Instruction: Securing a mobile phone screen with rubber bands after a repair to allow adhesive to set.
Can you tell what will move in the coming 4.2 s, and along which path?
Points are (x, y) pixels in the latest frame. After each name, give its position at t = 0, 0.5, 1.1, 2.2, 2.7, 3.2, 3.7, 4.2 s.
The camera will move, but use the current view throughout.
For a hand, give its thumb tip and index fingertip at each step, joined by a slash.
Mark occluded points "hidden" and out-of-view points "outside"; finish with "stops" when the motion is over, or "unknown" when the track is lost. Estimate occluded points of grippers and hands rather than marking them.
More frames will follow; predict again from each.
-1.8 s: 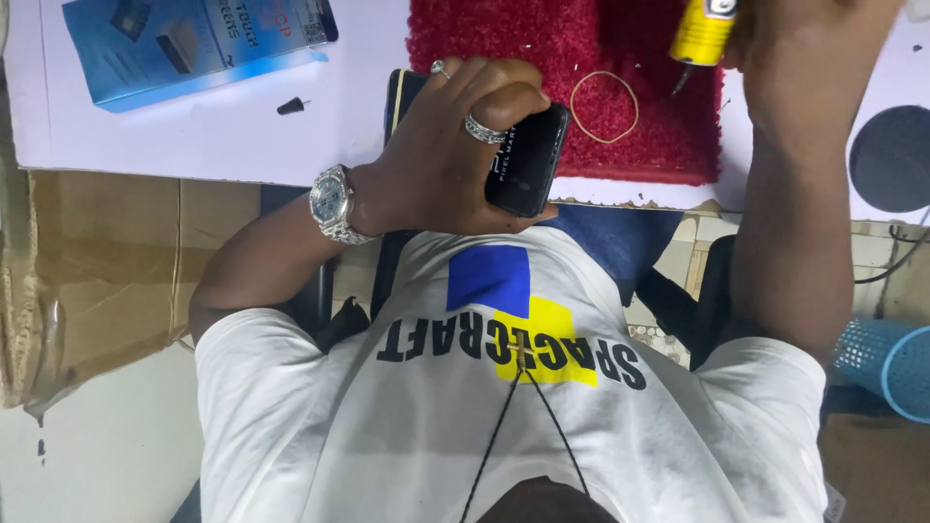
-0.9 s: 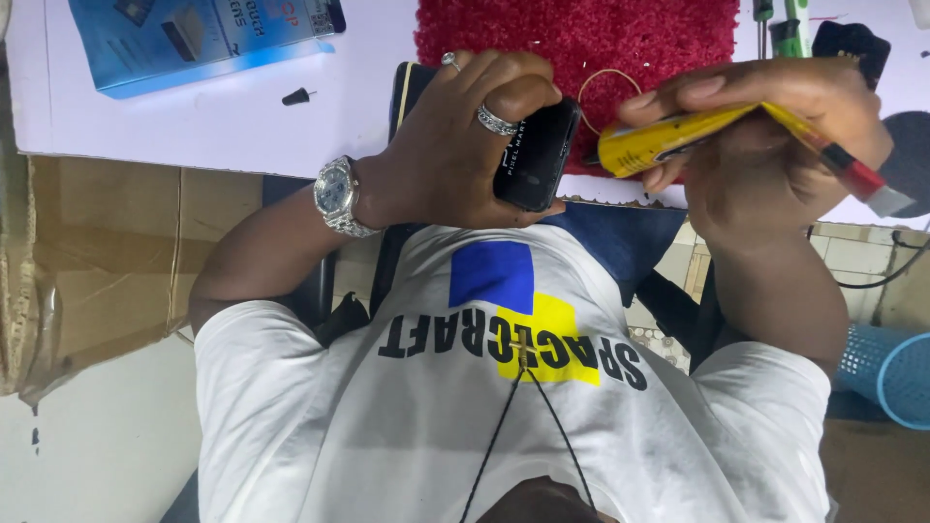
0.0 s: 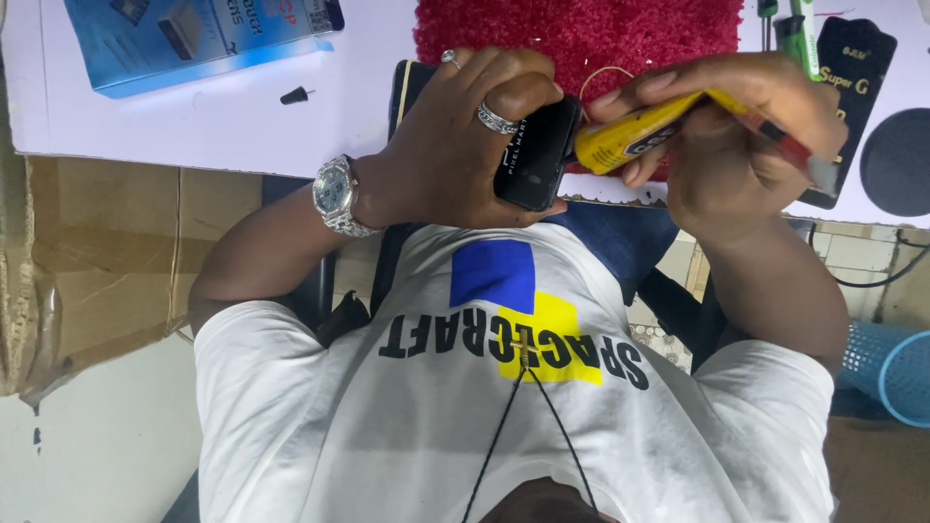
yellow glue tube: (680, 116) (738, 67) (699, 90) (641, 36) stops
small thin red tool: hidden hidden hidden hidden hidden hidden (623, 135) (601, 148)
left hand: (563, 214)/(559, 92) (566, 215)/(559, 94) (564, 215)/(556, 98) (560, 205)/(554, 91) (562, 203)/(551, 87) (560, 217)/(558, 102) (566, 216)/(560, 111) (567, 217)/(559, 114)
right hand: (714, 87)/(657, 89) (785, 53)/(731, 32) (823, 99)/(681, 62) unknown

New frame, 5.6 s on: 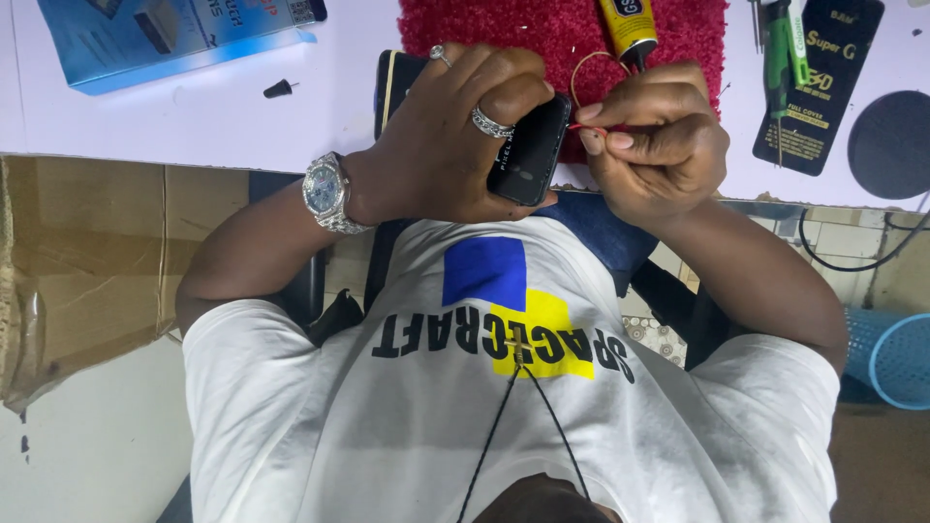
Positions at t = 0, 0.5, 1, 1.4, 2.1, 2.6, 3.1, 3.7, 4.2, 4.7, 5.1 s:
black smartphone: (472, 128) (471, 128) (472, 129) (472, 128) (471, 130) (471, 130) (471, 130) (471, 131) (447, 106) stops
small thin red tool: (587, 129) (589, 124) (584, 129) (579, 145) (579, 159) (583, 150) (579, 154) (574, 171) hidden hidden hidden
left hand: (560, 202)/(548, 92) (560, 203)/(548, 91) (563, 200)/(549, 90) (562, 203)/(549, 91) (561, 202)/(550, 93) (561, 201)/(551, 93) (561, 198)/(548, 92) (563, 198)/(549, 92) (544, 154)/(517, 44) (528, 159)/(520, 41) (523, 157)/(523, 40)
right hand: (591, 128)/(627, 147) (591, 124)/(626, 144) (588, 128)/(619, 149) (581, 140)/(608, 162) (585, 154)/(612, 174) (590, 147)/(614, 167) (581, 150)/(606, 168) (576, 168)/(608, 182) unknown

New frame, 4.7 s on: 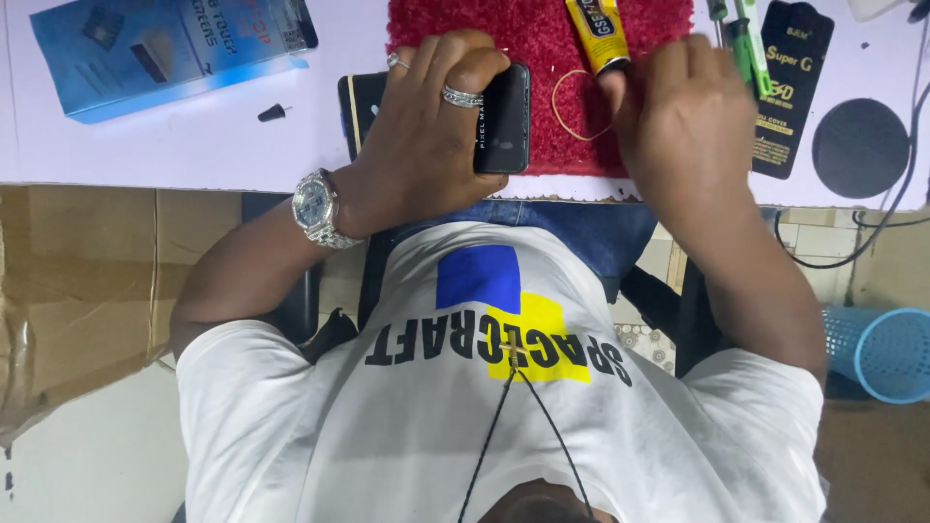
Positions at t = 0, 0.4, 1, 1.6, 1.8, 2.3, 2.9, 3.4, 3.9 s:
black smartphone: (434, 122) (436, 116) (440, 115) (442, 115) (443, 113) (432, 154) (399, 124) (427, 81) (476, 168)
tan rubber band: (581, 105) (593, 104) (603, 86) (519, 110) (511, 123) (497, 121) (508, 124) (495, 151) (555, 131)
left hand: (516, 169)/(504, 59) (511, 168)/(507, 58) (514, 164)/(506, 52) (541, 162)/(510, 45) (536, 153)/(506, 36) (520, 206)/(475, 105) (485, 176)/(415, 44) (508, 158)/(463, 10) (535, 236)/(548, 120)
right hand: (622, 65)/(659, 61) (625, 88)/(638, 87) (599, 105)/(648, 9) (504, 169)/outside (488, 184)/outside (543, 103)/(552, 103) (597, 173)/(583, 182) (533, 187)/(490, 201) (564, 84)/(556, 78)

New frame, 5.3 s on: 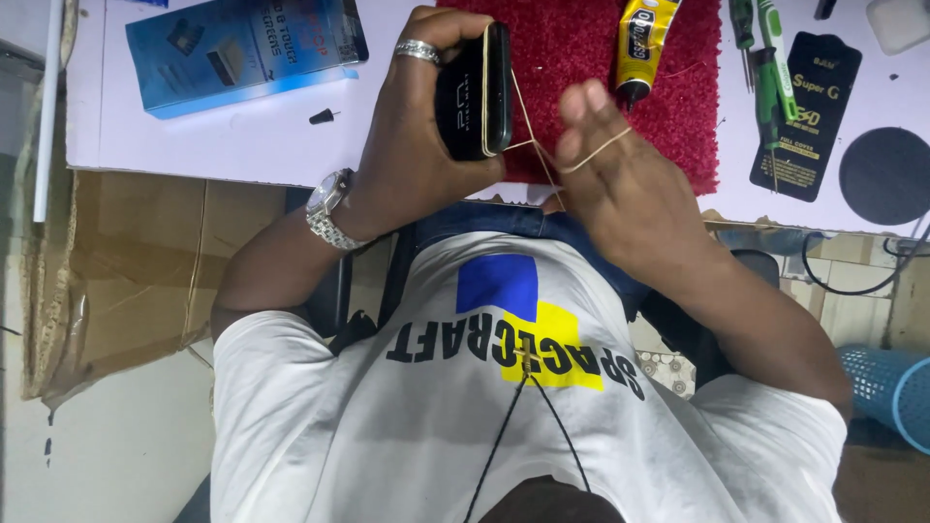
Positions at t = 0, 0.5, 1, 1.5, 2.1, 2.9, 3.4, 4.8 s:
black smartphone: (458, 93) (511, 205) (498, 188) (482, 227) (482, 226) (496, 133) (500, 215) (515, 275)
tan rubber band: (523, 134) (584, 194) (543, 197) (521, 218) (513, 225) (531, 133) (561, 227) (553, 297)
left hand: (512, 153)/(488, 35) (567, 273)/(582, 173) (561, 246)/(553, 147) (529, 298)/(523, 181) (525, 289)/(513, 178) (549, 187)/(528, 82) (545, 279)/(576, 179) (525, 353)/(582, 246)
right hand: (544, 194)/(557, 139) (554, 171)/(565, 151) (566, 153)/(586, 180) (597, 146)/(602, 133) (552, 247)/(539, 253) (584, 323)/(546, 182) (588, 322)/(536, 213) (586, 313)/(674, 148)

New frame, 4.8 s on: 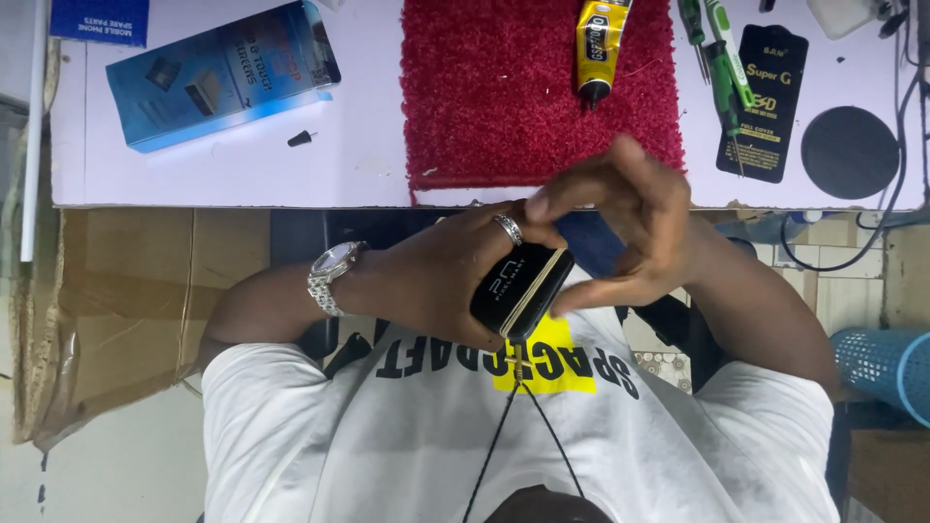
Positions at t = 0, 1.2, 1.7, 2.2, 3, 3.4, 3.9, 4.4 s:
black smartphone: (494, 273) (431, 139) (434, 144) (433, 138) (426, 135) (427, 136) (437, 141) (454, 136)
tan rubber band: (533, 291) (496, 126) (501, 131) (499, 128) (485, 126) (490, 123) (499, 132) (520, 149)
left hand: (511, 349)/(556, 239) (516, 166)/(478, 73) (526, 164)/(483, 82) (522, 157)/(481, 77) (511, 147)/(469, 73) (521, 154)/(474, 69) (530, 164)/(487, 80) (530, 154)/(497, 69)
right hand: (565, 303)/(622, 132) (504, 177)/(514, 129) (515, 175)/(519, 141) (512, 177)/(517, 137) (526, 190)/(510, 153) (507, 192)/(511, 140) (503, 187)/(506, 140) (516, 167)/(482, 140)

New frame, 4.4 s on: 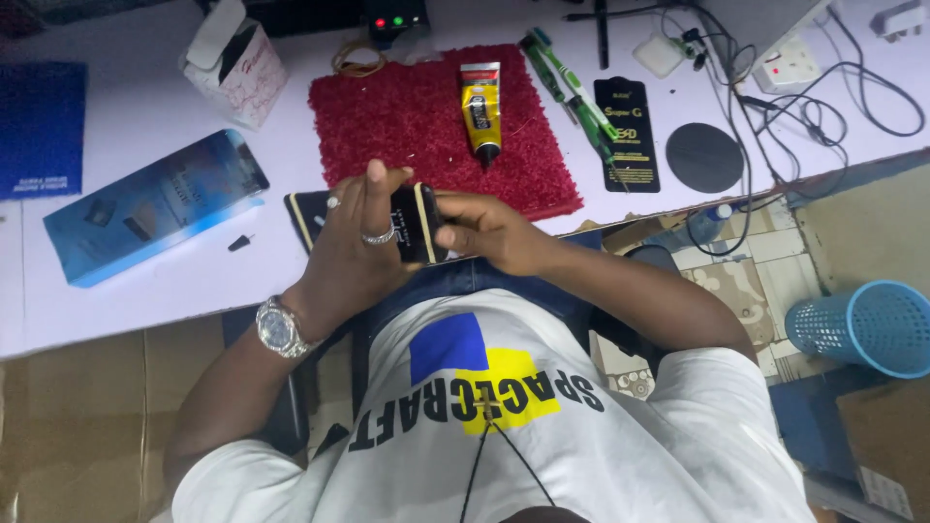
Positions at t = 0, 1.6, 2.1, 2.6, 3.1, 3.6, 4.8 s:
black smartphone: (366, 225) (315, 167) (330, 178) (333, 176) (336, 176) (362, 197) (387, 242)
tan rubber band: (424, 224) (364, 126) (403, 139) (402, 134) (407, 135) (435, 164) (469, 220)
tan rubber band: hidden hidden hidden hidden (467, 82) (419, 154) (386, 218)
left hand: (439, 225)/(384, 169) (350, 210)/(259, 143) (364, 198)/(279, 160) (364, 195)/(284, 153) (367, 204)/(287, 151) (386, 235)/(323, 159) (409, 242)/(345, 219)

